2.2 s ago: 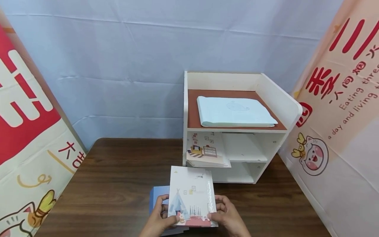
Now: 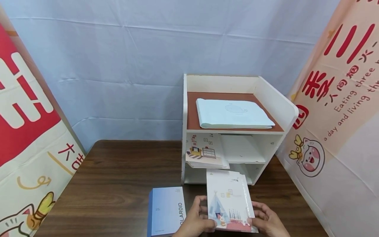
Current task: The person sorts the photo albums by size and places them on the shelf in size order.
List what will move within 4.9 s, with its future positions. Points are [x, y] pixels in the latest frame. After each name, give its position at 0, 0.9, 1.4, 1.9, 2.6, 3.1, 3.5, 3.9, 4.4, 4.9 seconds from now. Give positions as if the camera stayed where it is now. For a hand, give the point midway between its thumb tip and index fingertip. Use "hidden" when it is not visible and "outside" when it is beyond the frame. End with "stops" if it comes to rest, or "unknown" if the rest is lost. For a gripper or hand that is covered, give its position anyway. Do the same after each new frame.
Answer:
white photo album with tent illustration: [229, 200] [248, 202] [257, 203] [262, 201] [257, 192] [252, 183] [251, 179] [248, 173] [248, 165] [248, 159]
left hand: [217, 211] [235, 211] [243, 212] [248, 212] [244, 202] [239, 193] [237, 189] [235, 182] [236, 177] [236, 171]
right hand: [254, 210] [273, 212] unknown

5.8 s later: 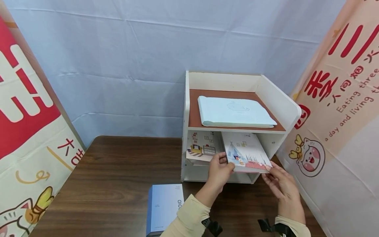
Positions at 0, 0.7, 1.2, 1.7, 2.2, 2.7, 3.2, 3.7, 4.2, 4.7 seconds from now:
left hand: [235, 159] [236, 156] [237, 153] [237, 154] [238, 154] [237, 158] [238, 166] [232, 178] [224, 189] [213, 194]
right hand: [271, 163] [271, 161] [272, 160] [270, 163] [270, 165] [268, 170] [257, 172] [248, 178] [238, 190] [231, 195]

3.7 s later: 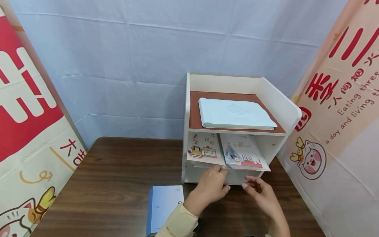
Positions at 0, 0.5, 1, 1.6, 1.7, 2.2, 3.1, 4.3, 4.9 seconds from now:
left hand: [232, 179] [224, 191] [213, 195] [203, 200] [201, 201] [193, 202] [174, 203] [157, 211] [159, 213]
right hand: [248, 180] [238, 192] [231, 197] [217, 204] [214, 205] [205, 207] [193, 208] [188, 208] [185, 209]

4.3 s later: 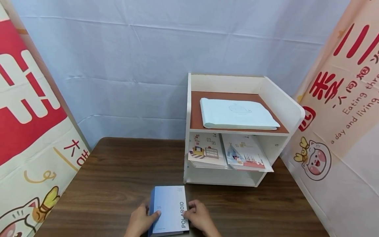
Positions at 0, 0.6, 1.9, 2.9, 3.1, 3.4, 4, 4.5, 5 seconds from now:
blue Polaroid photo album: [169, 210] [169, 210] [169, 206] [172, 203] [176, 202] [181, 201] [190, 198] [195, 198] [201, 198]
left hand: [159, 211] [160, 213] [157, 208] [161, 208] [164, 208] [170, 207] [178, 208] [184, 209] [190, 209]
right hand: [190, 209] [187, 210] [188, 211] [193, 209] [197, 208] [202, 207] [209, 206] [215, 206] [221, 206]

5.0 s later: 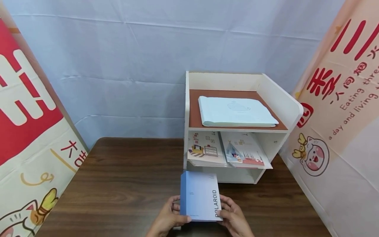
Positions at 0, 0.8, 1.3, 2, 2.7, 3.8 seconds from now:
blue Polaroid photo album: [201, 196] [205, 194] [206, 190] [204, 185] [203, 181] hidden
left hand: [190, 208] [195, 206] [197, 202] [195, 195] [195, 190] unknown
right hand: [221, 204] [225, 202] [227, 200] [224, 194] [222, 190] unknown

